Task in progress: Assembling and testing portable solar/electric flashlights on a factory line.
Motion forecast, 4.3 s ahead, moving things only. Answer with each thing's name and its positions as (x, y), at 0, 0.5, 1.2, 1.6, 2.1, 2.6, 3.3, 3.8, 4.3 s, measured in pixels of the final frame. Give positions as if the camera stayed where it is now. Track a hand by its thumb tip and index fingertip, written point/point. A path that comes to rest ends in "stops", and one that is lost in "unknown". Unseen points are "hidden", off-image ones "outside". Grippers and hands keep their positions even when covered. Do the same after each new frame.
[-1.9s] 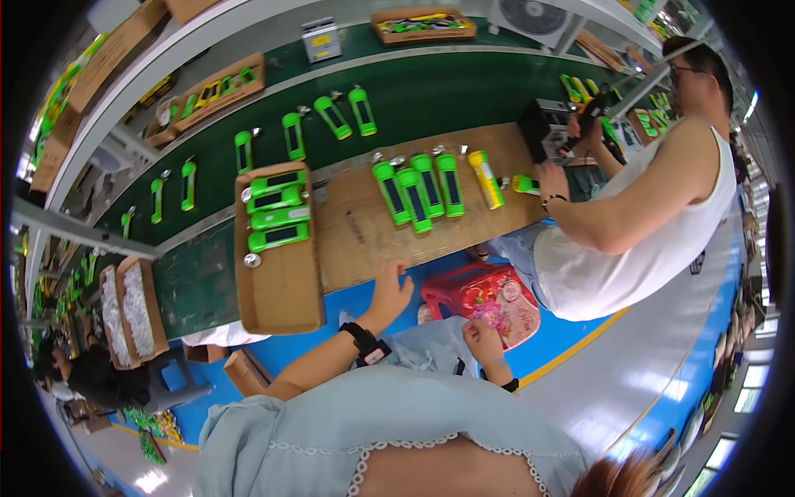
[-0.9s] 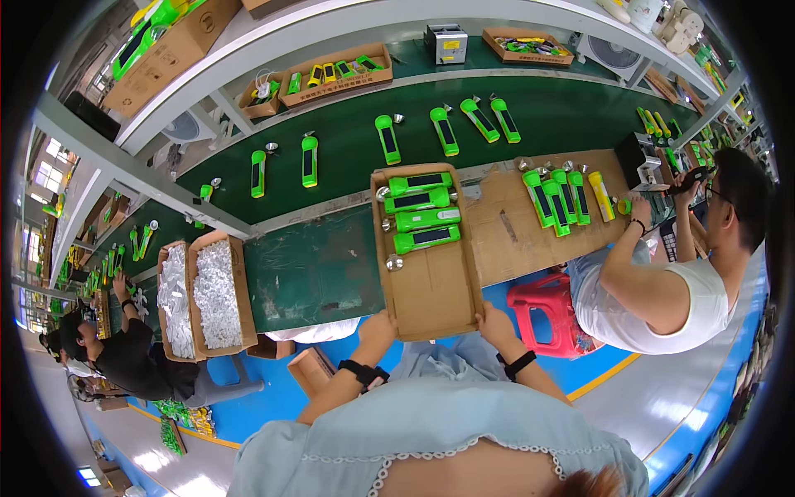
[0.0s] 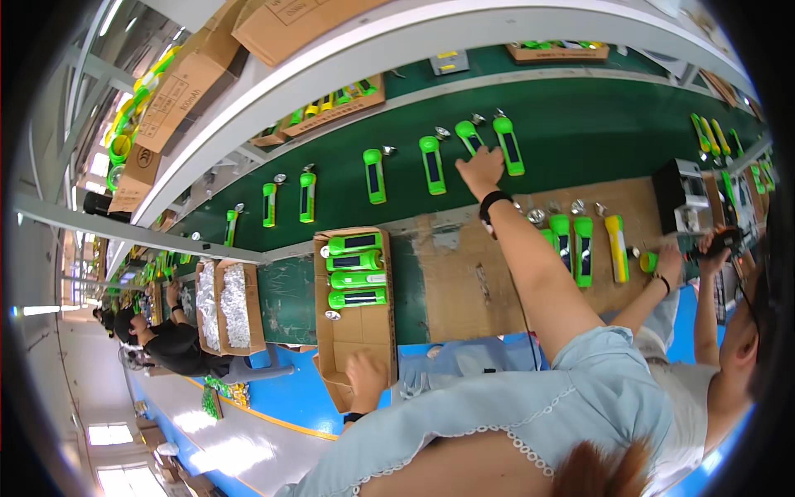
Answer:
shallow cardboard tray of green flashlights: (355, 311) (354, 305) (347, 306) (339, 310) (339, 287) stops
pair of green solar flashlights: (491, 143) (494, 136) (477, 200) (484, 256) (495, 253) (494, 258) (494, 259) (495, 259) (496, 253)
green solar flashlight: (374, 175) (374, 175) (374, 175) (374, 175) (384, 168) (428, 156) (415, 217) (440, 259) (447, 258)
green solar flashlight: (432, 165) (432, 165) (432, 165) (432, 165) (432, 165) (447, 155) (442, 219) (458, 272) (467, 268)
left hand: (378, 361)/(367, 354) (396, 356)/(395, 352) (390, 344)/(387, 338) (417, 301)/(414, 297) (405, 197)/(405, 189) (467, 178)/(444, 184) (451, 249)/(434, 243) (465, 307)/(443, 294) (479, 301)/(457, 293)
right hand: (460, 161)/(481, 153) (488, 160)/(508, 155) (472, 220)/(492, 222) (481, 282)/(503, 273) (486, 281)/(509, 274) (484, 291)/(509, 283) (484, 298)/(497, 280) (481, 294)/(479, 267) (479, 281)/(482, 258)

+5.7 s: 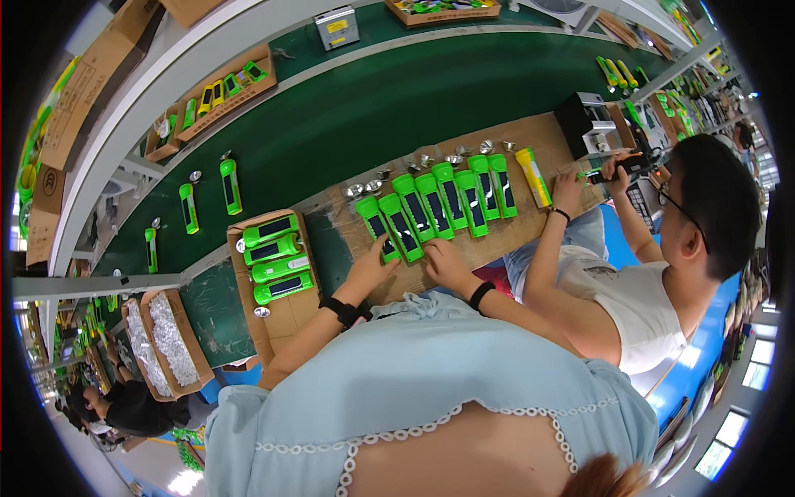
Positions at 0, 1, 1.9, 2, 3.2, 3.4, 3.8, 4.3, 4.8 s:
green solar flashlight: (231, 186) (231, 186) (240, 176) (240, 175) (299, 193) (362, 225) (355, 233) stops
green solar flashlight: (189, 209) (189, 209) (189, 209) (189, 209) (259, 207) (323, 230) (326, 236) stops
left hand: (399, 263)/(382, 240) (331, 271)/(322, 277) (251, 194)/(246, 194) (251, 194)/(246, 194) (322, 220)/(299, 215) (377, 247)/(354, 237) (367, 253)/(352, 251) (376, 255)/(345, 242) (375, 260)/(348, 245)
right hand: (428, 260)/(427, 250) (431, 264)/(438, 265) (390, 183)/(395, 177) (386, 177)/(392, 172) (425, 206)/(430, 206) (435, 227)/(439, 228) (441, 248)/(444, 252) (442, 245)/(446, 249) (451, 236)/(457, 239)

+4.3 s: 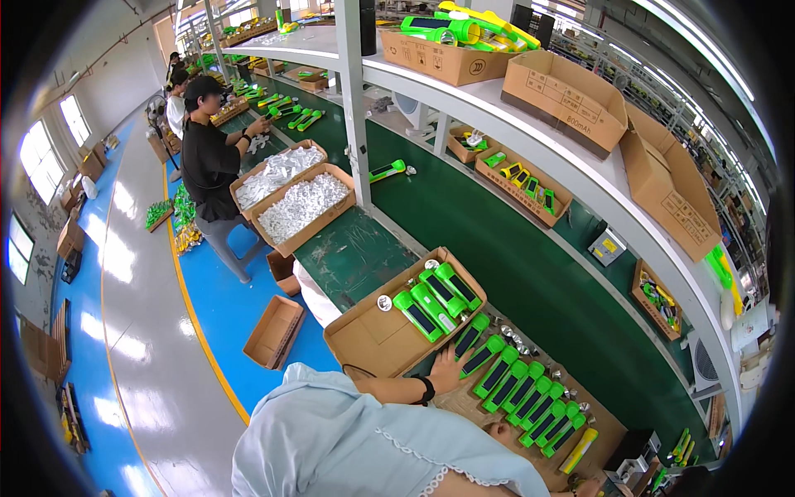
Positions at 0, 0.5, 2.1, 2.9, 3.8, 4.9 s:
left hand: (469, 377)/(470, 348) (464, 378)/(467, 352) (436, 363)/(435, 361) (434, 361)/(432, 357) (448, 362)/(446, 355) (447, 365)/(446, 359)
right hand: (497, 421)/(494, 425) (504, 424)/(502, 429) (494, 419)/(487, 424) (498, 422)/(490, 427) (394, 473)/(388, 475) (380, 476)/(374, 478)

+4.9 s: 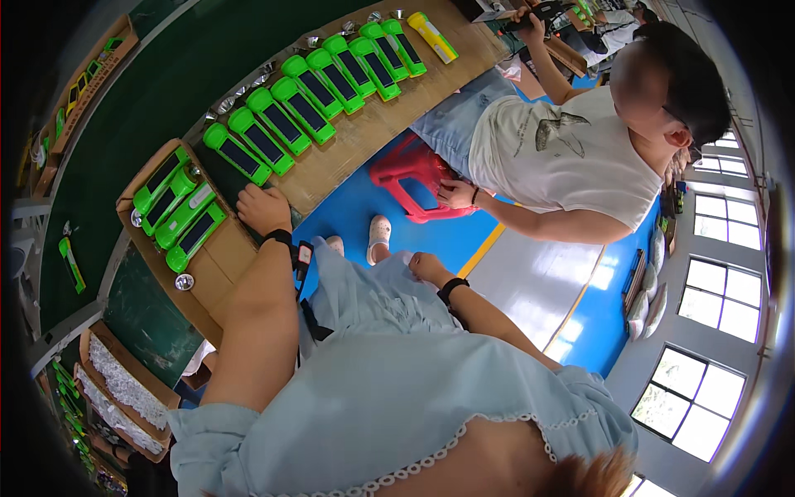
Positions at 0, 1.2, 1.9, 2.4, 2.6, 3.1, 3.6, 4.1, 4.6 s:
right hand: (411, 263)/(413, 268) (406, 260)/(408, 262) (377, 255)/(381, 255) (380, 170)/(373, 175) (384, 147)/(369, 144) (385, 174)/(372, 179) (381, 171)/(364, 180) (374, 172)/(356, 177) (368, 167)/(351, 172)

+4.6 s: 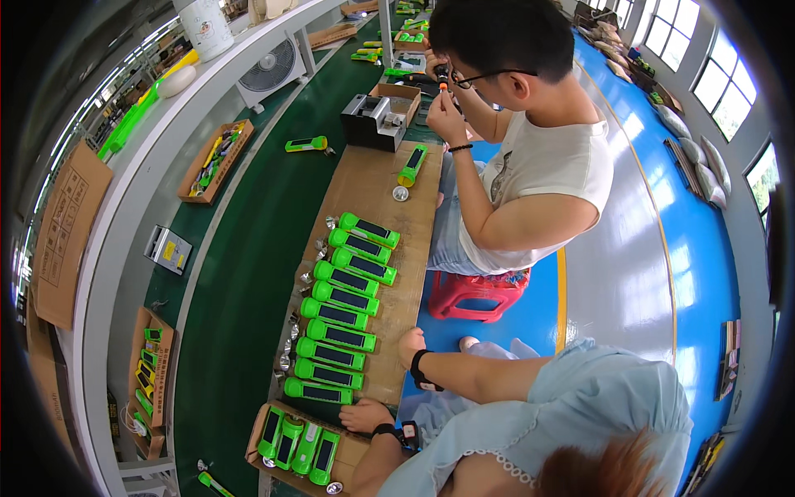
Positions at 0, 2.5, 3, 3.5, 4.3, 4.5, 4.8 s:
right hand: (420, 329)/(411, 339) (556, 379)/(556, 379) (527, 362)/(525, 365) (524, 352)/(523, 353) (606, 318)/(608, 312) (627, 309)/(631, 305) (630, 311)/(635, 306)

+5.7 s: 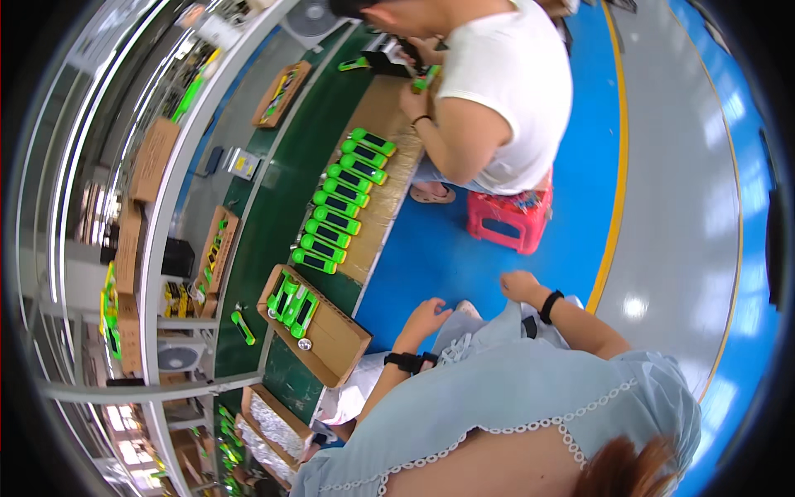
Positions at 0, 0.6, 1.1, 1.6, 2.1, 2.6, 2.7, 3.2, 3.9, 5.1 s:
left hand: (449, 312)/(442, 304) (401, 287)/(398, 283) (372, 284)/(370, 286) (369, 285)/(370, 288) (355, 283)/(352, 287) (364, 280)/(362, 285) (396, 285)/(394, 292) (406, 308)/(408, 319) (430, 294)/(432, 297) (409, 305)/(409, 301)
right hand: (504, 288)/(506, 286) (500, 278)/(502, 281) (522, 240)/(526, 246) (509, 237)/(515, 245) (500, 244)/(506, 247) (474, 234)/(492, 233) (461, 231)/(478, 227) (487, 224)/(499, 222) (470, 261)/(475, 261) (425, 291)/(423, 287)

